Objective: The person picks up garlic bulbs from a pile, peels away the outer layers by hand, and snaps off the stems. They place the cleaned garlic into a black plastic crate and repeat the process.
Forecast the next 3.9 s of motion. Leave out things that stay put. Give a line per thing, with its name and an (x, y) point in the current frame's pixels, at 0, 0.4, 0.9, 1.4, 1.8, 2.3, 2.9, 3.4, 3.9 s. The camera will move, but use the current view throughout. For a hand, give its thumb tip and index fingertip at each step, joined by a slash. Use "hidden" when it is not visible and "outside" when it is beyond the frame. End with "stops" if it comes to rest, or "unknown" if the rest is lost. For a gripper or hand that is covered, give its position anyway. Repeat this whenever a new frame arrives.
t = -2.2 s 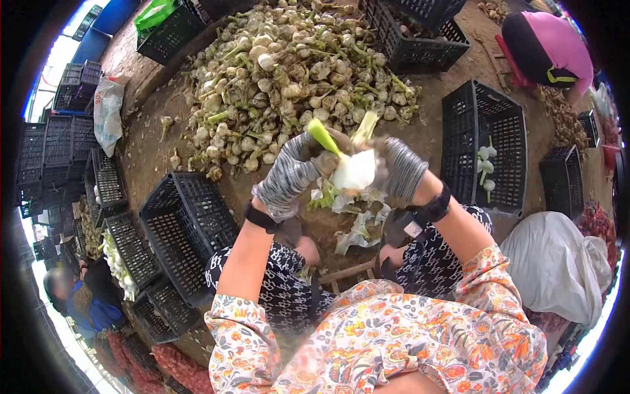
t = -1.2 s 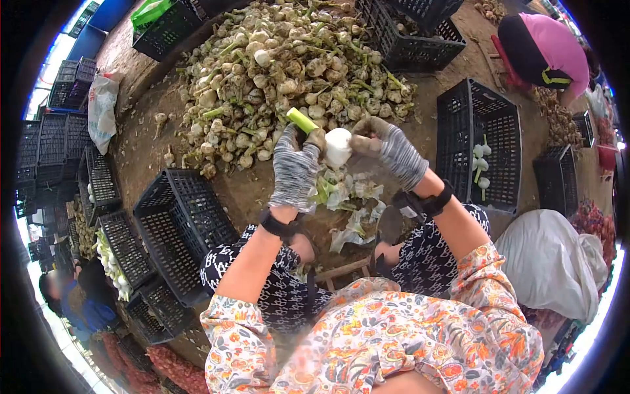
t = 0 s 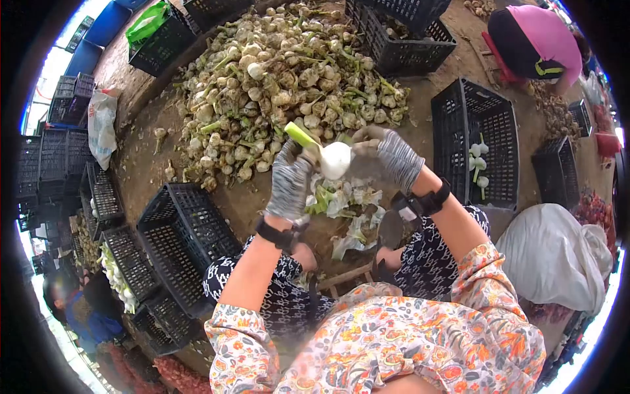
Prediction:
garlic bulb with green stem: (334, 159) (277, 177) (483, 148) (484, 159) stops
garlic bulb with green stem: hidden hidden hidden hidden (353, 124) (348, 133) (332, 138) (329, 141) (337, 149)
left hand: (312, 146)/(316, 143) (261, 155)/(267, 156) (332, 174)/(339, 171) (318, 165)/(323, 163) (335, 158)/(317, 139) (357, 149)/(343, 119) (312, 122)/(337, 131) (344, 147)/(339, 133) (323, 142)/(327, 132)
right hand: (354, 144)/(353, 142) (335, 174)/(330, 163) (477, 148)/(463, 131) (404, 115)/(406, 119) (367, 119)/(363, 118) (362, 120)/(357, 122) (360, 146)/(355, 138) (370, 140)/(357, 131) (360, 160)/(353, 144)

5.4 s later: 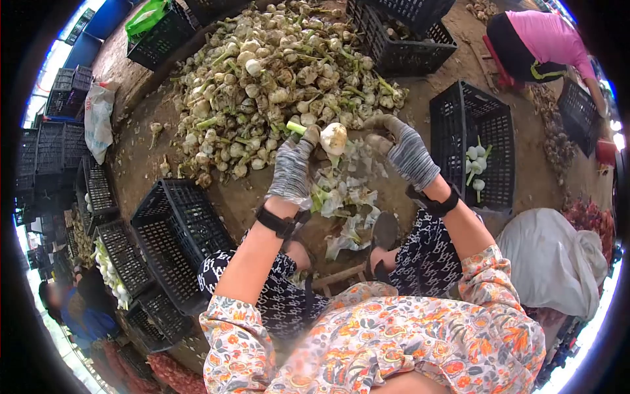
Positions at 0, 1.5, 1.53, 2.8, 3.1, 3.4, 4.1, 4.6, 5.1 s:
garlic bulb with green stem: (333, 137) (344, 158) (342, 158) (357, 166) hidden hidden hidden (342, 158) hidden
left hand: (313, 127)/(318, 130) (327, 145)/(324, 141) (326, 145)/(323, 140) unknown
right hand: (370, 137)/(368, 123) (383, 137)/(384, 131) (382, 141)/(381, 134) (374, 167)/(377, 152) (382, 175)/(385, 165) (383, 187)/(375, 187) (377, 166)/(381, 157) (369, 150)/(367, 134) (371, 156)/(370, 137)

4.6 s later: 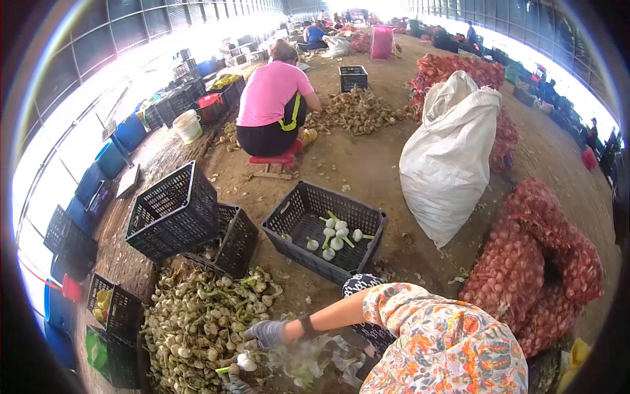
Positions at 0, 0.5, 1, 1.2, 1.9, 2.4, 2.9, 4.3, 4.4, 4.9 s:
garlic bulb with green stem: (246, 361) hidden hidden hidden (248, 360) (247, 358) (224, 361) (246, 370) (242, 374) (230, 374)
right hand: (249, 346)/(243, 339) (255, 346)/(246, 338) (252, 348)/(250, 342) (246, 346)/(248, 342) (250, 345)/(248, 336) (244, 352)/(248, 348) (256, 339)/(247, 337) (271, 352)/(277, 356) (285, 340)/(289, 336) (275, 297)/(278, 295)

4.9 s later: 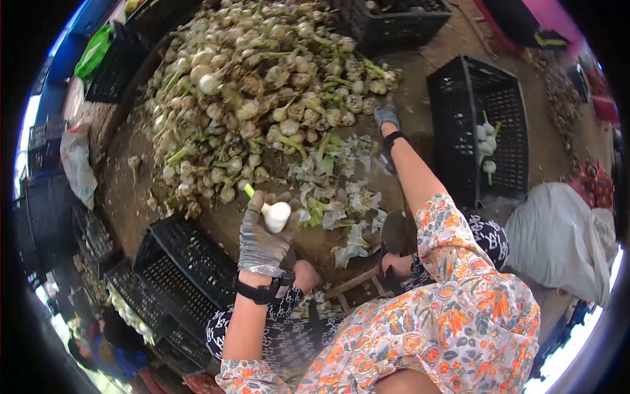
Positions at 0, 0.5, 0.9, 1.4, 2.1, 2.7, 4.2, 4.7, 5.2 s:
garlic bulb with green stem: (277, 215) (212, 229) (168, 270) stops
garlic bulb with long green stem: hidden (366, 133) (311, 179) (355, 247) (368, 234) (334, 218) (341, 234) (325, 220) (336, 196)
left hand: (256, 195)/(271, 197) (185, 244)/(193, 237) (233, 233)/(225, 214) (383, 269)/(353, 216) (393, 262)/(357, 206) (313, 215)/(302, 181) (353, 254)/(351, 224) (298, 234)/(303, 201) (304, 198)/(314, 187)
right hand: (376, 113)/(379, 112) (366, 130)/(365, 132) (333, 190)/(330, 185) (361, 246)/(357, 223) (378, 226)/(373, 204) (373, 229)/(362, 201) (388, 186)/(372, 180) (414, 244)/(397, 228) (368, 213)/(375, 199)

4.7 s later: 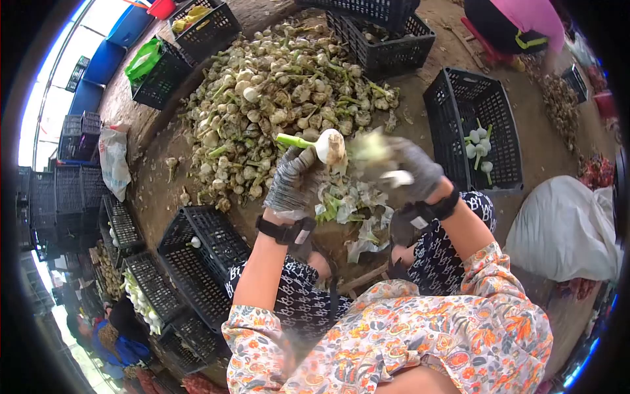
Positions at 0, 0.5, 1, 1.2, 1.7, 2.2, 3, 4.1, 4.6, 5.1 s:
garlic bulb with long green stem: (329, 147) (338, 146) (342, 154) (345, 161) (346, 160) (342, 156) (341, 153) (348, 158) (341, 156) (350, 162)
left hand: (312, 150)/(316, 138) (318, 148)/(325, 145) (326, 147)/(328, 150) (337, 148)/(335, 147) (363, 177)/(342, 142) (322, 143)/(342, 147) (344, 151)/(335, 139) (329, 150)/(337, 142) (323, 146)/(331, 135) (345, 158)/(346, 147)
right hand: (384, 157)/(374, 152) (357, 151)/(363, 147) (359, 149)/(364, 141) (351, 150)/(355, 156) (352, 154)/(353, 144) (366, 158)/(360, 147) (357, 169)/(352, 146) (394, 131)/(378, 134) (367, 141)/(364, 143) (363, 151)/(362, 151)

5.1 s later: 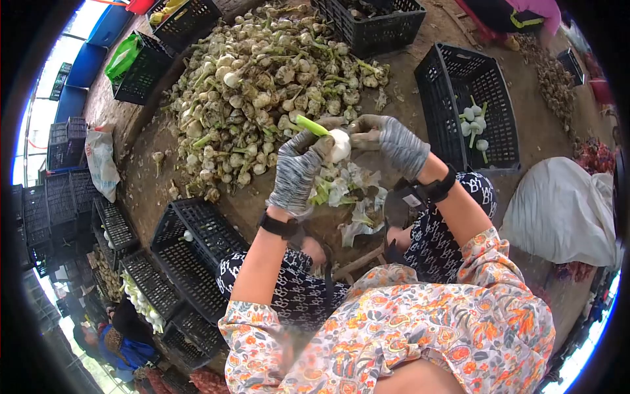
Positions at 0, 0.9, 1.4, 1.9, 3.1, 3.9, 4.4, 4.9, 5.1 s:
garlic bulb with long green stem: (337, 145) (335, 131) (318, 134) (334, 143) hidden hidden hidden hidden hidden
large garlic bulb with stem: hidden hidden hidden hidden (313, 90) (330, 133) (320, 131) (332, 137) (340, 150)
left hand: (330, 140)/(332, 128) (329, 139)/(325, 124) (299, 135)/(307, 123) (314, 141)/(320, 138) (299, 143)/(287, 129) (352, 157)/(318, 112) (287, 116)/(314, 127) (324, 132)/(322, 126) (323, 147)/(325, 137)
right hand: (350, 132)/(350, 132) (345, 141)/(350, 121) (380, 168)/(370, 161) (361, 135)/(357, 127) (328, 92)/(327, 92) (349, 118)/(343, 118) (349, 152)/(337, 134) (362, 125)/(351, 120) (369, 109)/(357, 114)

